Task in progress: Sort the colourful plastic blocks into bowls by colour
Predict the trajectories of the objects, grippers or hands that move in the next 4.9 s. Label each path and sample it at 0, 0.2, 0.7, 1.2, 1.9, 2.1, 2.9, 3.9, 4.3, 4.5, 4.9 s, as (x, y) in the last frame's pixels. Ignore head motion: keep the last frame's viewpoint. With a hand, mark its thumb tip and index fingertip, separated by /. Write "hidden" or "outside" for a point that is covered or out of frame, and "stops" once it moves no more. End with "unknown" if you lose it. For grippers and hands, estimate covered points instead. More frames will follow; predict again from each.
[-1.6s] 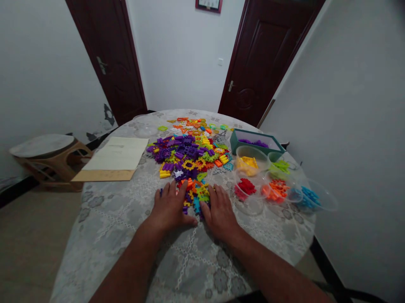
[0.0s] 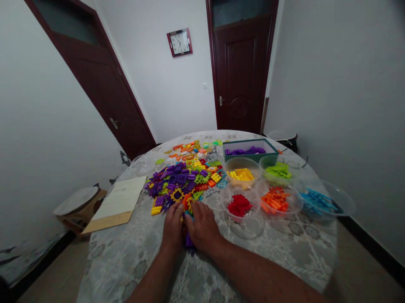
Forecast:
handful of mixed plastic blocks: (187, 210) (188, 208) (187, 206) (185, 207) (175, 208) (175, 209) (180, 226) (182, 222) (176, 216) (183, 224) (189, 236)
flat orange block: hidden hidden hidden hidden hidden hidden (179, 213) (177, 206) (172, 204) (180, 209) (189, 218)
left hand: (185, 207)/(185, 204) (188, 199)/(185, 201) (191, 198)/(188, 195) (194, 204)/(194, 202) (176, 200)/(175, 197) (176, 201)/(174, 198) (188, 226)/(192, 209) (186, 216)/(189, 207) (180, 212)/(182, 201) (186, 222)/(191, 209) (194, 237)/(200, 215)
right hand: (188, 217)/(190, 204) (189, 218)/(190, 204) (190, 220)/(191, 203) (189, 215)/(192, 195) (193, 210)/(189, 201) (190, 213)/(186, 202) (188, 213)/(182, 205) (232, 189)/(228, 185) (205, 217)/(193, 210) (202, 220)/(188, 208) (198, 219)/(189, 215)

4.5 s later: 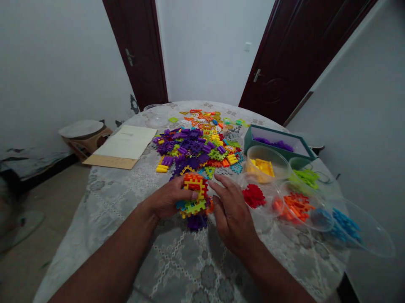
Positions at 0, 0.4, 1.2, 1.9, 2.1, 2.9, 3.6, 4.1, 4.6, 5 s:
handful of mixed plastic blocks: (194, 195) (198, 210) (198, 202) (195, 197) (193, 196) (190, 207) (192, 196) (191, 195) (190, 195) (186, 195)
flat orange block: (193, 178) (201, 191) (252, 177) (262, 175) (254, 188) hidden hidden hidden hidden hidden
yellow square frame block: hidden hidden (200, 191) (197, 184) (196, 181) (198, 192) (229, 179) (265, 187) (249, 168) hidden
flat blue block: hidden hidden hidden hidden hidden hidden (185, 205) (185, 203) (184, 200) (179, 199)
left hand: (200, 196)/(205, 183) (206, 214)/(214, 193) (205, 202)/(209, 185) (204, 191)/(203, 182) (203, 190)/(203, 182) (203, 195)/(206, 188) (201, 185)/(203, 182) (199, 186)/(199, 182) (189, 172)/(199, 180) (188, 171)/(200, 176)
right hand: (218, 200)/(207, 182) (212, 197)/(204, 189) (264, 182)/(260, 176) (274, 182)/(268, 175) (274, 184)/(266, 177) (204, 205)/(199, 185) (230, 190)/(234, 173) (262, 197)/(274, 181) (244, 171)/(245, 158) (189, 206)/(184, 200)

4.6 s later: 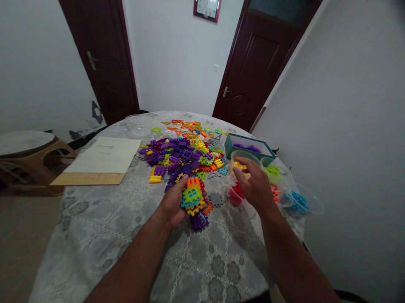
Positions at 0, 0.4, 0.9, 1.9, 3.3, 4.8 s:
flat lime green block: (192, 195) (190, 198) (225, 178) hidden hidden hidden
flat blue block: (189, 203) (185, 202) (192, 195) (192, 197) hidden hidden
yellow lettered block: hidden hidden (196, 207) (196, 209) (196, 199) (263, 168)
right hand: (236, 169)/(235, 159) (197, 206)/(192, 201) (231, 179)/(230, 177) (205, 212)/(198, 197) (279, 199)/(271, 191) (266, 175)/(264, 173)

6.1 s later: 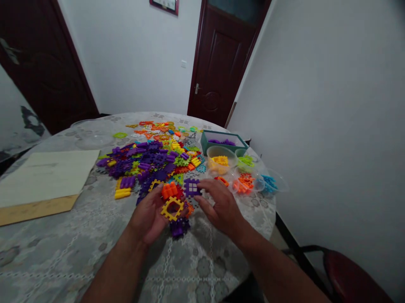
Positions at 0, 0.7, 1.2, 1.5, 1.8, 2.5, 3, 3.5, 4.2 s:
handful of mixed plastic blocks: (173, 203) (170, 203) (167, 200) (169, 200) (169, 194) (171, 191) (171, 190) (180, 198) hidden
yellow ring block: (172, 209) (170, 209) (167, 208) (169, 208) (180, 199) (217, 178) (230, 163) hidden hidden
ridged orange block: (170, 191) (168, 191) (166, 192) (167, 193) (168, 191) (170, 186) (169, 185) (179, 191) (237, 177)
flat red block: hidden hidden hidden hidden hidden (175, 195) (174, 196) (182, 203) (181, 203)
left hand: (167, 187)/(176, 186) (165, 188)/(173, 190) (164, 187)/(168, 191) (165, 187)/(172, 190) (162, 186)/(171, 187) (170, 190)/(173, 187) (173, 187)/(174, 186) (182, 191)/(186, 193) (189, 199)/(182, 188)
right hand: (197, 199)/(196, 188) (225, 140)/(222, 137) (176, 228)/(167, 224) (178, 217)/(169, 217) (187, 212)/(182, 210) (219, 188)/(217, 174) (231, 169)/(230, 158) (197, 193)/(191, 181) (243, 180)/(241, 178)

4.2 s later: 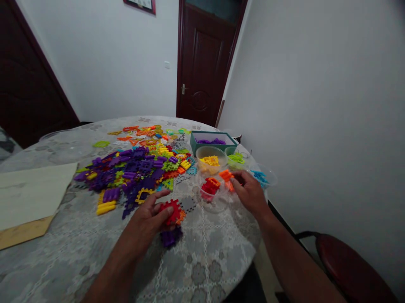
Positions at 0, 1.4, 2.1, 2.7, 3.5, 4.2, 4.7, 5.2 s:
flat red block: (170, 211) (207, 186) hidden hidden hidden hidden hidden hidden
flat grey block: (188, 204) (188, 204) (183, 209) (181, 210) (205, 186) (180, 131) hidden hidden
orange frame block: (180, 215) (180, 215) (174, 225) (171, 223) (161, 206) (152, 201) (146, 198) (191, 186)
ridged purple block: (170, 237) (170, 237) hidden hidden hidden (148, 223) (140, 223) (143, 223)
left hand: (177, 206)/(171, 194) (178, 259)/(180, 206) (170, 233)/(174, 225) (168, 221)/(175, 207) (162, 212)/(164, 211) (148, 204)/(151, 198) (143, 199)/(144, 193) (152, 205)/(150, 192)
right hand: (232, 179)/(230, 177) (208, 199)/(198, 193) (187, 216)/(184, 203) (182, 216)/(182, 207) (207, 197)/(207, 185) (181, 132)/(181, 129) (155, 179)/(151, 180) (199, 186)/(194, 182)

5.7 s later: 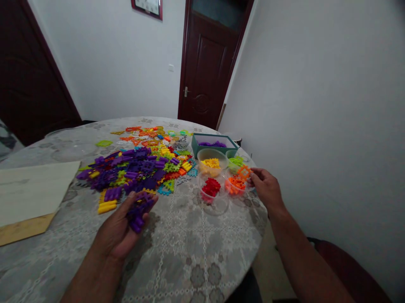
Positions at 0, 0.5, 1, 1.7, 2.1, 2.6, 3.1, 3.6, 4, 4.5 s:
flat purple block: (143, 205) (143, 206) (153, 215) (188, 177) hidden hidden hidden hidden hidden hidden
light purple frame block: hidden hidden hidden (157, 207) (156, 208) (154, 214) (202, 144) hidden hidden hidden
ridged purple block: (137, 222) (138, 226) (146, 232) (148, 232) (146, 232) (146, 234) (145, 230) (144, 229) (144, 237) (207, 137)
left hand: (139, 196)/(143, 193) (138, 194)/(148, 195) (142, 193)/(157, 195) (157, 204)/(160, 198) (153, 200)/(157, 192) (154, 202)/(160, 193) (144, 196)/(153, 195) (134, 197)/(147, 197) (139, 197)/(154, 198) (118, 194)/(114, 190)
right hand: (250, 172)/(250, 170) (252, 175)/(250, 171) (174, 223)/(164, 211) (196, 178)/(192, 177) (212, 139)/(210, 135) (157, 222)/(149, 210) (201, 146)/(200, 142) (153, 243)/(136, 229) (149, 245)/(131, 241) (204, 140)/(204, 137)

